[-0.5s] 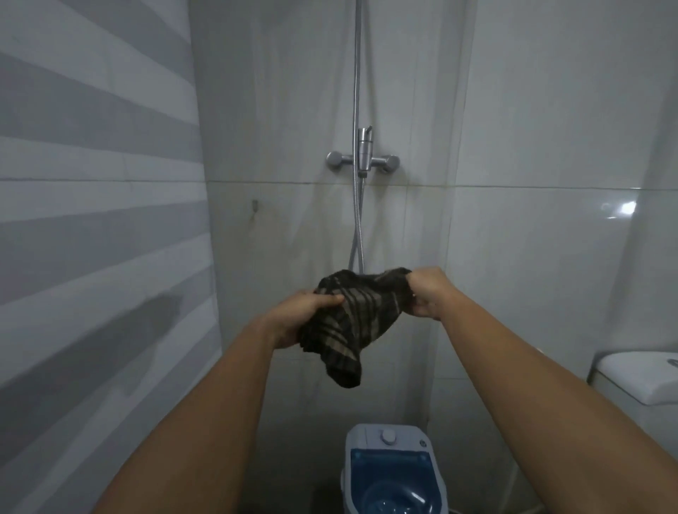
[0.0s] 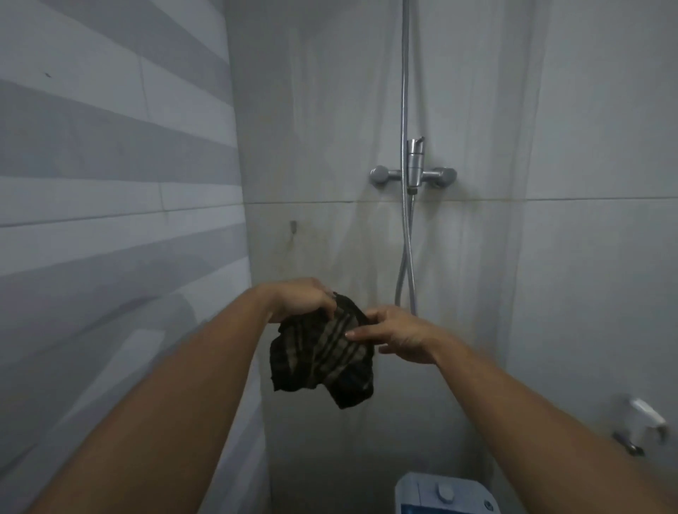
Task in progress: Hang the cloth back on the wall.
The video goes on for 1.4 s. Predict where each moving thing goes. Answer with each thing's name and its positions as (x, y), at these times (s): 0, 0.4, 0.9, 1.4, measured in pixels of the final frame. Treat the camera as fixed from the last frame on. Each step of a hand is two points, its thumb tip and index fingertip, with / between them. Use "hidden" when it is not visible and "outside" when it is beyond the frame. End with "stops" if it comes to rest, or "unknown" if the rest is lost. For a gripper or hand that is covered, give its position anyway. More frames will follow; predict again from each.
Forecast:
dark plaid cloth: (323, 352) (299, 269) (289, 243) (293, 246)
left hand: (335, 313)/(338, 321) (289, 247)/(289, 238) (278, 227)/(282, 226) (290, 257)/(289, 235)
right hand: (348, 339)/(340, 331) (310, 248)/(310, 250) (301, 236)/(302, 230) (299, 257)/(304, 241)

